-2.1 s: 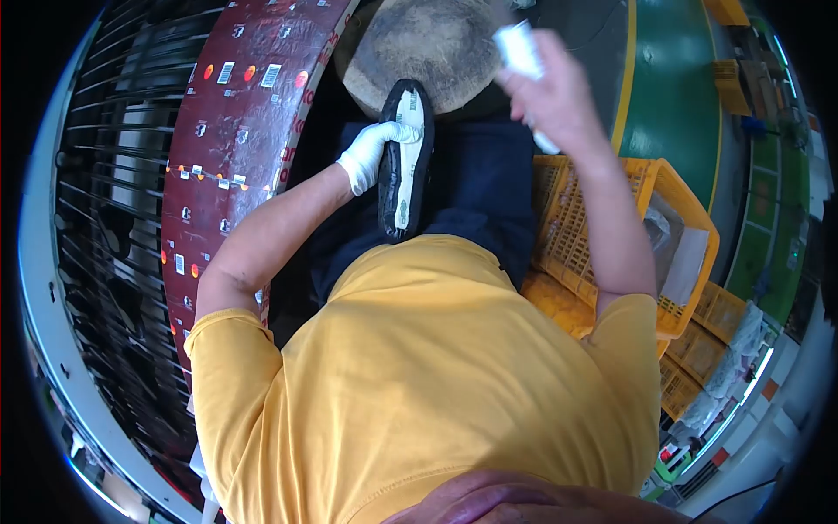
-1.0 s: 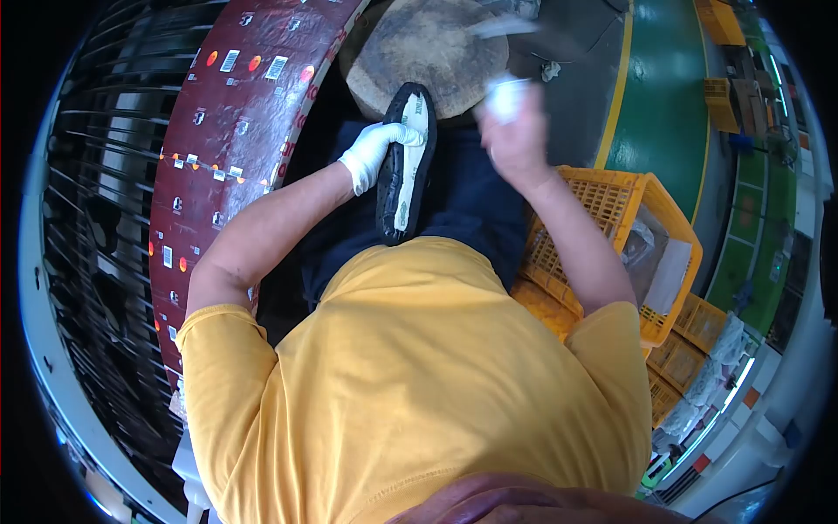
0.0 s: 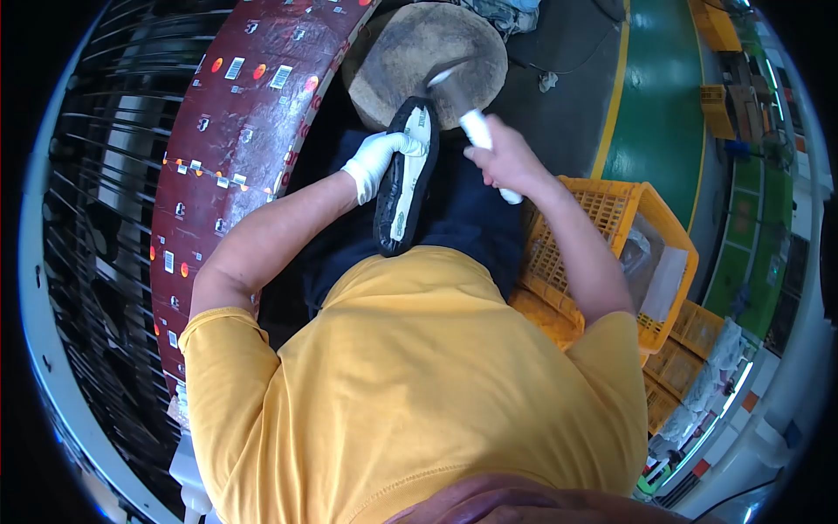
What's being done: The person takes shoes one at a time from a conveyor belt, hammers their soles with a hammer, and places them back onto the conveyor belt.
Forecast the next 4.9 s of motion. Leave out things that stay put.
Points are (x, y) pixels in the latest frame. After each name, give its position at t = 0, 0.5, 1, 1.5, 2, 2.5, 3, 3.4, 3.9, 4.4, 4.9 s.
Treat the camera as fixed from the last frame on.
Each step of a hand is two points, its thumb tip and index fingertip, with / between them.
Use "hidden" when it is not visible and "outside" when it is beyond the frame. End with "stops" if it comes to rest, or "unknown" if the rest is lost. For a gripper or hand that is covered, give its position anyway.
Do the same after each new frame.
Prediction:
hammer with white-wrapped handle: (469, 118) (552, 64) (490, 85) (497, 118) (504, 93) (484, 100) (559, 61) (505, 74) (521, 55) (496, 71) (556, 63)
black shoe with white sole: (407, 174) (408, 176) (407, 177) (415, 180) (422, 77) (445, 119) (435, 114) (432, 116) (415, 112) stops
left hand: (420, 150)/(422, 151) (419, 145)/(421, 150) (420, 149)/(421, 149) (425, 139)/(424, 144) (387, 84)/(383, 57) (368, 119)/(399, 114) (399, 147)/(406, 131) (399, 148)/(405, 134) (384, 141)/(396, 130) stops
right hand: (475, 130)/(486, 116) (504, 91)/(520, 92) (479, 120)/(486, 108) (495, 148)/(507, 139) (497, 124)/(515, 114) (482, 132)/(496, 114) (530, 77)/(549, 72) (499, 97)/(515, 86) (505, 90)/(530, 73) (492, 96)/(508, 82) (524, 94)/(540, 90)

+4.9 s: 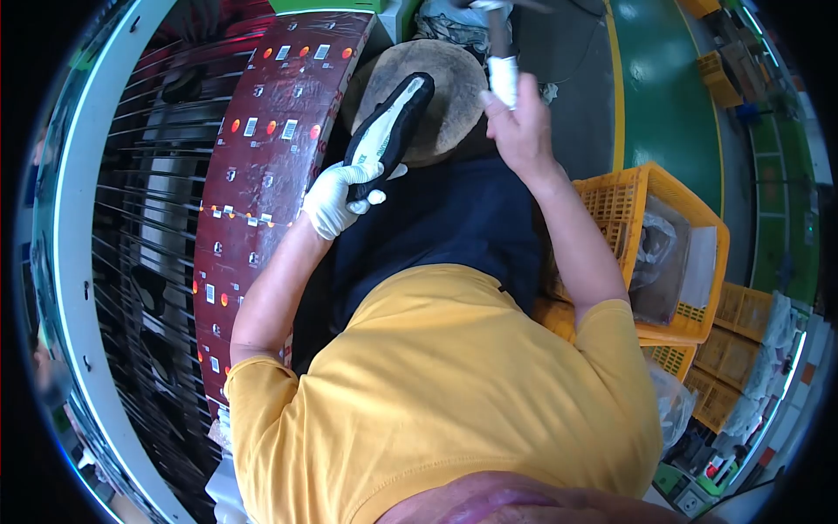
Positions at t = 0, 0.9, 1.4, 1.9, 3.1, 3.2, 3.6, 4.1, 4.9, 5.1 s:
hammer with white-wrapped handle: (501, 63) (458, 113) (455, 128) (474, 112) (463, 123) (462, 124) (436, 107) (432, 112) stops
black shoe with white sole: (389, 135) (388, 135) (385, 135) (383, 130) (139, 235) (147, 242) stops
left hand: (375, 164)/(387, 157) (380, 164)/(391, 155) (380, 165)/(391, 156) (377, 161)/(386, 155) (147, 229)/(150, 223) (150, 231)/(153, 225) (185, 168)/(198, 156) (260, 136)/(250, 121) (268, 132)/(243, 104) (268, 129)/(240, 109)
right hand: (481, 99)/(497, 92) (459, 138)/(472, 127) (459, 149)/(471, 137) (466, 142)/(472, 136) (454, 146)/(461, 148) (454, 147)/(462, 148) (440, 121)/(451, 104) (500, 178)/(514, 162) (504, 175)/(517, 160) (507, 175)/(519, 160)

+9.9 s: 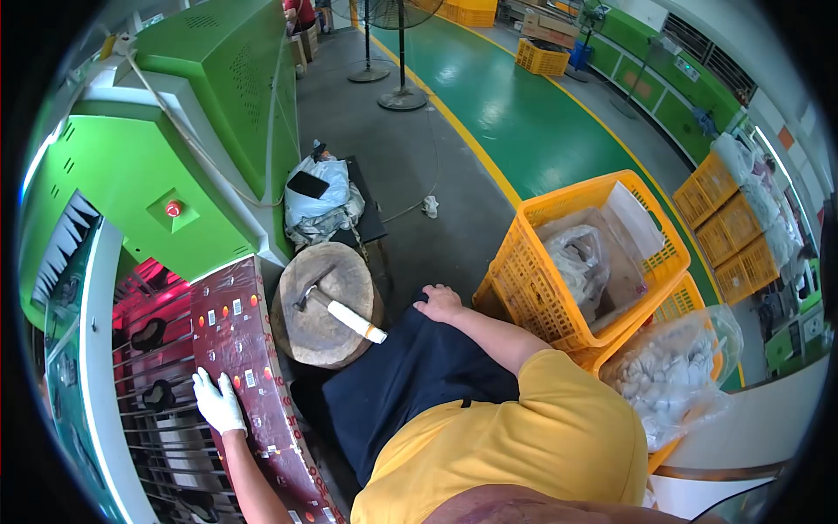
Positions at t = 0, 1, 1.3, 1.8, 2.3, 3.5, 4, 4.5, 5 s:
right hand: (416, 304)/(425, 289) (419, 302)/(428, 289) (421, 299)/(427, 292) (417, 306)/(421, 293) (415, 308)/(421, 294) (442, 336)/(444, 305) (485, 350)/(480, 334) (532, 246)/(537, 229) (523, 248)/(526, 239)

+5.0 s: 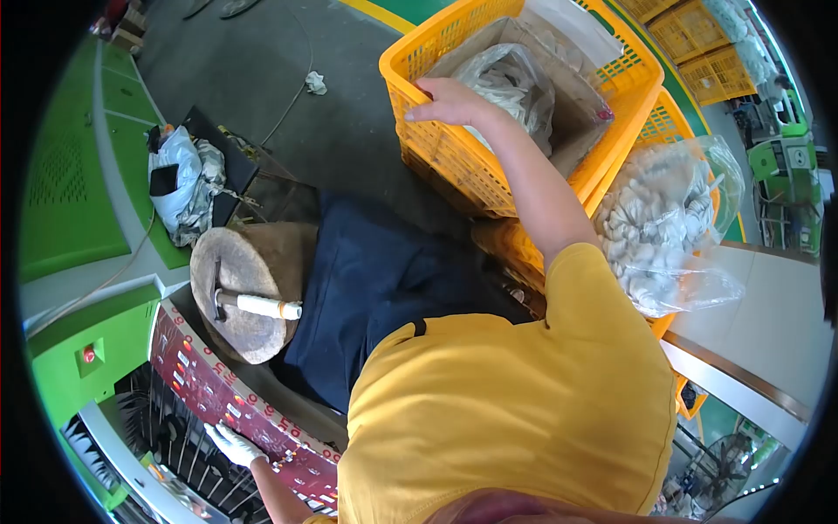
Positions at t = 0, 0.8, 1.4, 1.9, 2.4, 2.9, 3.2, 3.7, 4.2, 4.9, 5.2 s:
black shoe with white sole: (215, 479) (215, 479) (215, 479) (215, 479) (215, 479) (215, 479) (215, 479) (215, 479) (231, 484) (234, 481) (229, 476)
left hand: (216, 426)/(205, 424) (214, 426)/(209, 428) (215, 428)/(208, 433) (215, 429)/(209, 434) (215, 428)/(209, 433) (214, 429)/(209, 436) (214, 429)/(209, 437) (211, 447)/(212, 452) (228, 484)/(225, 470) (235, 476)/(232, 465) (247, 477)/(243, 454)
right hand: (409, 117)/(413, 98) (403, 95)/(411, 93) (408, 92)/(412, 91) (406, 95)/(415, 92) (406, 96)/(412, 93) (415, 83)/(414, 82) (417, 79)/(416, 78) (370, 123)/(366, 99) (255, 291)/(243, 273) (262, 310)/(248, 290) (282, 310)/(266, 289)

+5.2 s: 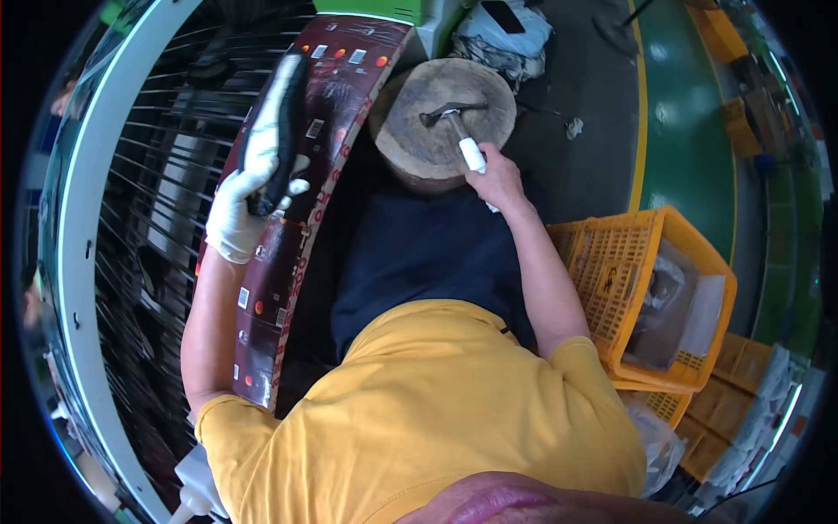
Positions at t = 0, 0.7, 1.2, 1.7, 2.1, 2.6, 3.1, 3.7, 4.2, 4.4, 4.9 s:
hammer with white-wrapped handle: (469, 147) (493, 197) (501, 204) (495, 183) (536, 132) (479, 173) (523, 138) (482, 166) (538, 129) (497, 138) (510, 156)
black shoe with white sole: (275, 131) (419, 80) (432, 107) (433, 224) stops
left hand: (268, 162)/(288, 150) (418, 61)/(409, 47) (446, 81)/(438, 70) (441, 196)/(445, 199) (438, 198)/(441, 198) (438, 196)/(441, 198) (438, 197)/(442, 199) (439, 196)/(443, 200) (440, 198)/(442, 200) stops
right hand: (469, 172)/(479, 151) (479, 224)/(486, 214) (489, 221)/(494, 221) (492, 211)/(499, 191) (499, 168)/(519, 143) (478, 200)/(492, 173) (493, 175)/(512, 156) (480, 201)/(494, 176) (495, 164)/(510, 143) (494, 176)/(508, 153) (497, 183)/(508, 164)

